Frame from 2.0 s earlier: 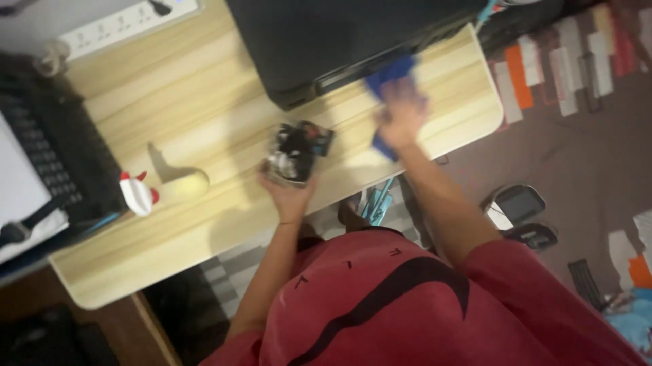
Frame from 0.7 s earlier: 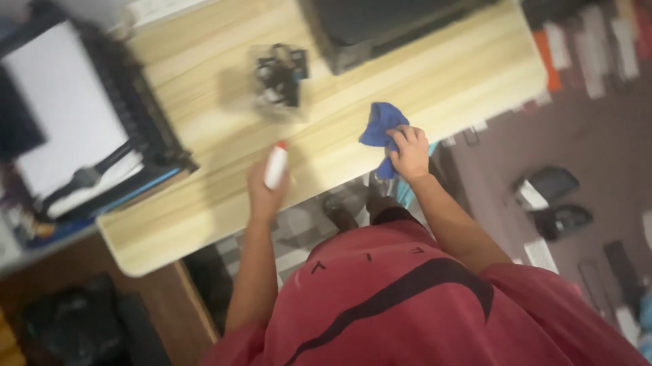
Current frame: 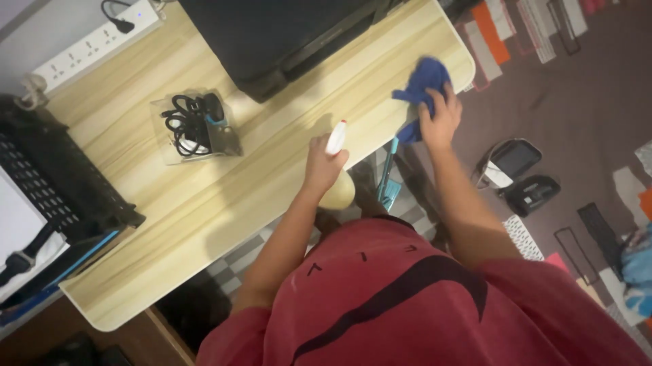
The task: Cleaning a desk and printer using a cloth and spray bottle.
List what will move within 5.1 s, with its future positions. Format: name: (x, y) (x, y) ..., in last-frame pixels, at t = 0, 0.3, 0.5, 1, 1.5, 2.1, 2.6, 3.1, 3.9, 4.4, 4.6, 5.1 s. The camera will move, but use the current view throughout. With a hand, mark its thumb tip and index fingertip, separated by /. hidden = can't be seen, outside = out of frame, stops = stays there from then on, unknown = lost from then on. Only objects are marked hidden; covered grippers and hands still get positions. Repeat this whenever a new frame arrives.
blue cloth: (423, 89) (314, 124) (309, 162) (437, 31) (292, 155) (399, 68) (242, 33) outside outside stops
spray bottle with white and red trigger head: (337, 163) (290, 180) (276, 183) (321, 164) (300, 182) (302, 88) (249, 108) (265, 93) (285, 63) (287, 69) (283, 74) (268, 79)
left hand: (344, 153)/(339, 140) (296, 171)/(280, 162) (281, 176)/(263, 164) (325, 159)/(308, 143) (303, 174)/(291, 164) (310, 79)/(297, 50) (268, 105)/(247, 88) (276, 94)/(255, 73) (295, 70)/(278, 44) (297, 73)/(282, 48) (293, 77)/(278, 53) (278, 84)/(259, 60)
right hand: (422, 106)/(428, 90) (319, 150)/(308, 135) (307, 199)/(280, 187) (421, 47)/(436, 23) (298, 179)/(278, 170) (407, 54)/(405, 40) (235, 64)/(210, 40) outside outside outside outside outside

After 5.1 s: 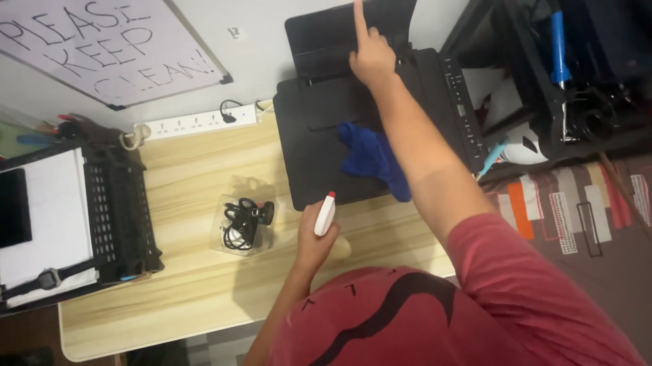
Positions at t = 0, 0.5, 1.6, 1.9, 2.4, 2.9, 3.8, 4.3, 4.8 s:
blue cloth: (372, 158) (372, 158) (434, 143) (434, 103) (412, 92) (324, 90) (343, 122) (458, 135) (392, 86)
spray bottle with white and red trigger head: (329, 224) (333, 226) (348, 220) (348, 222) (336, 221) (321, 222) (322, 227) (341, 223) (338, 211)
left hand: (335, 225)/(327, 202) (339, 227)/(334, 205) (357, 221)/(350, 199) (353, 223)/(349, 199) (341, 221)/(335, 200) (328, 219)/(319, 199) (330, 225)/(320, 204) (348, 223)/(344, 203) (346, 212)/(338, 192)
right hand: (352, 58)/(361, 3) (372, 38)/outside (441, 117)/(456, 91) (440, 70)/(456, 44) (398, 97)/(413, 69) (322, 100)/(323, 77) (339, 141)/(339, 112) (444, 153)/(465, 127) (374, 55)/(388, 46)

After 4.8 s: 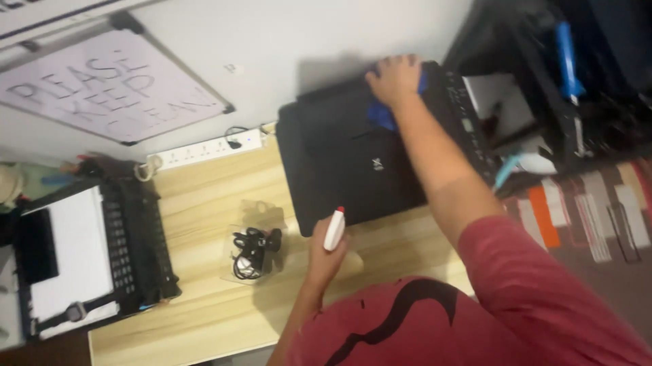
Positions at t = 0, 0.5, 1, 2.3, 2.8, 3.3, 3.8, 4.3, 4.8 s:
blue cloth: (389, 104) (303, 120) (383, 99) (436, 105) (394, 168) (323, 220) (415, 209) (418, 217) (407, 224)
spray bottle with white and red trigger head: (338, 238) (337, 239) (334, 239) (321, 245) (292, 276) (284, 279) (289, 271) (289, 273) (293, 267)
left hand: (346, 238)/(337, 218) (343, 240)/(337, 219) (342, 238)/(335, 219) (332, 243)/(321, 225) (301, 273)/(285, 256) (295, 279)/(274, 261) (296, 286)/(282, 267) (298, 284)/(284, 270) (302, 274)/(290, 260)
right hand: (368, 74)/(382, 63) (284, 105)/(293, 102) (359, 71)/(374, 73) (430, 92)/(438, 68) (381, 192)/(392, 165) (343, 238)/(325, 229) (389, 216)/(422, 204) (401, 220)/(417, 211) (412, 224)/(427, 211)

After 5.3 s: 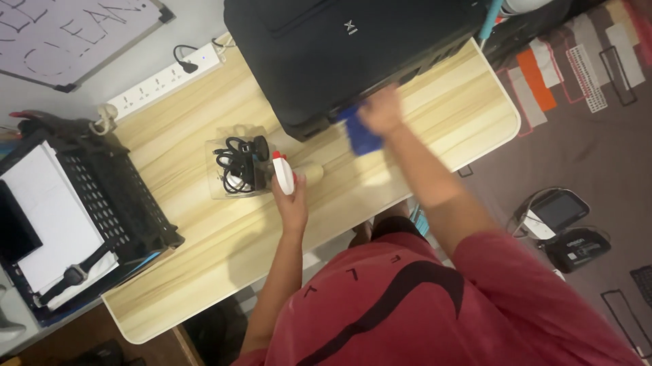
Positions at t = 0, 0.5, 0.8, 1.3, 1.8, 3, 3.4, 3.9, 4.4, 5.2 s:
blue cloth: (362, 130) (370, 133) (437, 118) (464, 95) outside (302, 80) (263, 10) (247, 29) (268, 65) (263, 28)
spray bottle with white and red trigger head: (291, 175) (300, 173) (323, 164) (342, 152) (355, 142) (279, 177) (285, 190) (266, 192) (273, 189) (274, 186)
left hand: (302, 177)/(293, 177) (309, 176)/(297, 171) (332, 168)/(320, 162) (339, 162)/(324, 138) (366, 143)/(355, 135) (285, 169)/(282, 172) (293, 186)/(277, 174) (272, 192)/(262, 184) (279, 188)/(271, 182) (282, 185)/(272, 179)
right hand: (360, 106)/(359, 83) (358, 116)/(360, 95) (429, 121)/(449, 93) (493, 72)/(493, 66) outside (283, 139)/(284, 131) (241, 64)/(243, 54) (250, 89)/(247, 71) (281, 116)/(285, 110) (247, 78)/(242, 56)

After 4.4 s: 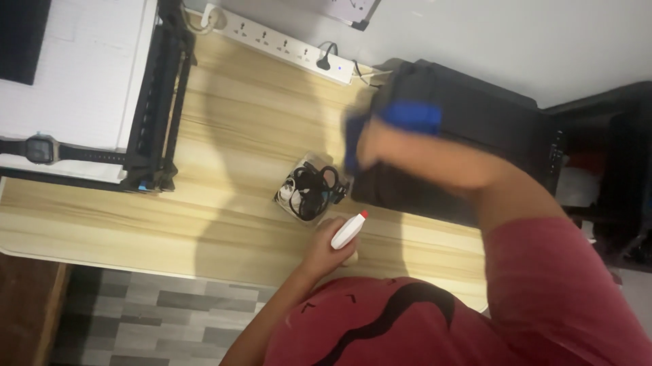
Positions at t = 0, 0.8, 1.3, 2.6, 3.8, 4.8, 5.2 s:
blue cloth: (392, 122) (418, 99) (430, 118) (485, 240) (481, 120) (475, 120) (500, 132)
spray bottle with white and red trigger head: (348, 237) (348, 233) (351, 225) (410, 253) (510, 184) (526, 179) (530, 184)
black printer: (458, 147) (458, 147) (458, 147) (428, 158) (426, 164) stops
left hand: (355, 241)/(351, 229) (357, 240)/(352, 227) (364, 228)/(358, 214) (429, 261)/(427, 247) (541, 179)/(527, 154) (558, 180)/(554, 160) (561, 183)/(561, 162)
right hand: (365, 163)/(368, 159) (369, 115)/(381, 97) (405, 134)/(408, 104) (489, 235)/(498, 242) (457, 126)/(451, 113) (466, 122)/(447, 116) (486, 140)/(477, 128)

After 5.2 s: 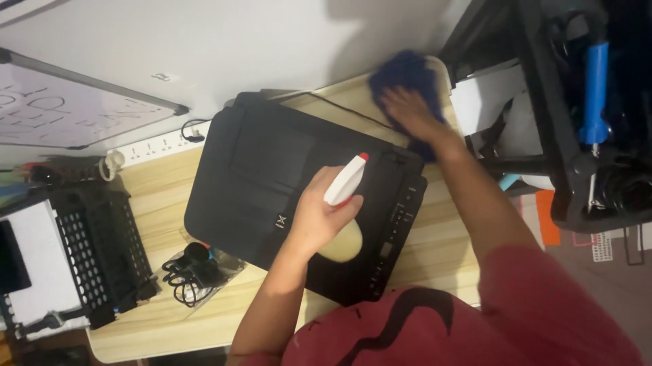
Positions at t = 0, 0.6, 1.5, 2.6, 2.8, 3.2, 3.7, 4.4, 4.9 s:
blue cloth: (405, 91) (358, 92) (463, 220) (325, 298) (338, 295) (396, 258) (396, 255) (283, 277) (254, 226)
spray bottle with white and red trigger head: (343, 206) (345, 212) (293, 321) (237, 292) stops
black printer: (304, 195) (304, 195) (304, 195) (304, 195) (304, 195) (334, 164) (340, 154) (349, 154) (349, 154)
left hand: (359, 200)/(354, 173) (361, 205)/(357, 178) (306, 332)/(302, 306) (285, 337)/(260, 321) (295, 324)/(266, 302) (270, 245)/(243, 232) (276, 244)/(254, 227) (273, 324)/(247, 291) outside/(209, 345)
right hand: (388, 113)/(381, 100) (339, 113)/(332, 102) (433, 230)/(449, 206) (313, 305)/(317, 286) (322, 296)/(330, 277) (378, 243)/(394, 228) (372, 243)/(390, 226) (264, 290)/(257, 267) (249, 244)/(257, 214)

